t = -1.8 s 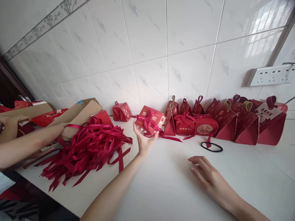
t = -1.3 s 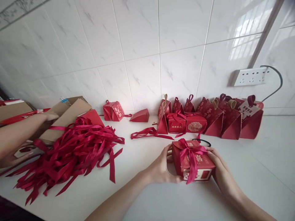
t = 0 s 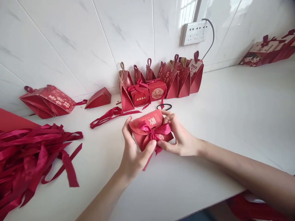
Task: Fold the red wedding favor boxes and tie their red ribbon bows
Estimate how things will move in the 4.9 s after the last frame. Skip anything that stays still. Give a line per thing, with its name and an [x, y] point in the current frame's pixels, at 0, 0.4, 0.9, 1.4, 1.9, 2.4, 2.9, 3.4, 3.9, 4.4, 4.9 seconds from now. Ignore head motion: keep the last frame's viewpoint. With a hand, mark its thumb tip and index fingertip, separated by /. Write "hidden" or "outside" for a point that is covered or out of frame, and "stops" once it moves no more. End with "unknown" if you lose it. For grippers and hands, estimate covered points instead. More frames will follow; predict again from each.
red favor box with ribbon bow: [150, 130] [149, 128] [150, 129] [145, 128] [145, 129] [149, 125] [151, 124] [152, 126] [153, 124] [150, 124] [149, 124]
left hand: [152, 138]/[133, 117] [147, 142]/[132, 113] [149, 138]/[123, 111] [142, 133]/[139, 133] [140, 129]/[134, 133] [140, 131]/[137, 137] [140, 129]/[138, 135] [138, 129]/[136, 136] [139, 129]/[138, 137] [137, 128]/[134, 136] [137, 129]/[133, 134]
right hand: [158, 142]/[164, 127] [160, 137]/[164, 127] [154, 144]/[162, 129] [158, 132]/[164, 134] [161, 128]/[161, 133] [161, 124]/[163, 128] [161, 125]/[164, 128] [162, 123]/[166, 128] [166, 117]/[169, 126] [159, 134]/[163, 106] [156, 143]/[158, 105]

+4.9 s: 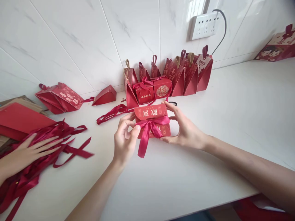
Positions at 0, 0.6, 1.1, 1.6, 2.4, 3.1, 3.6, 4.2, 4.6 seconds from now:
left hand: [140, 126]/[136, 131] [146, 129]/[139, 134] [143, 134]/[149, 127] [147, 132]/[149, 134] [155, 143]/[158, 148] [138, 144]/[142, 142] [140, 128]/[137, 135] [152, 138]/[150, 142] [140, 131]/[137, 141]

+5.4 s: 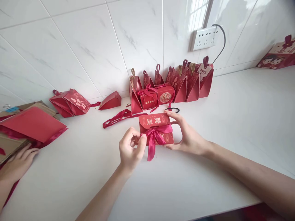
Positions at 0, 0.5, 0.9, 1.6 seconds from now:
red favor box with ribbon bow: [156, 129] [157, 128] [157, 128] [168, 114]
left hand: [144, 134]/[140, 144] [152, 141]/[149, 150] [150, 140]/[147, 149] [156, 142]/[152, 124]
right hand: [163, 145]/[166, 112] [164, 146]/[166, 112] [164, 145]/[167, 112] [185, 104]/[169, 112]

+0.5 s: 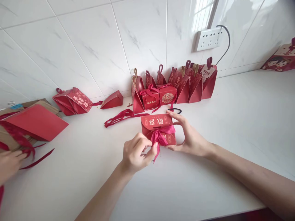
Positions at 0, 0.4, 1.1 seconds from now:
red favor box with ribbon bow: [158, 130] [159, 129] [169, 115]
left hand: [153, 142]/[150, 151] [152, 141]/[148, 150] [157, 144]/[153, 125]
right hand: [165, 148]/[168, 114] [165, 147]/[169, 114] [187, 106]/[171, 113]

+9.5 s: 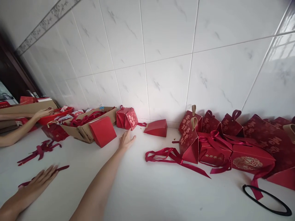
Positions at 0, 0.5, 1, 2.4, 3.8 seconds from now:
red triangular favor box with loop handle: [129, 119] [131, 119] hidden outside outside

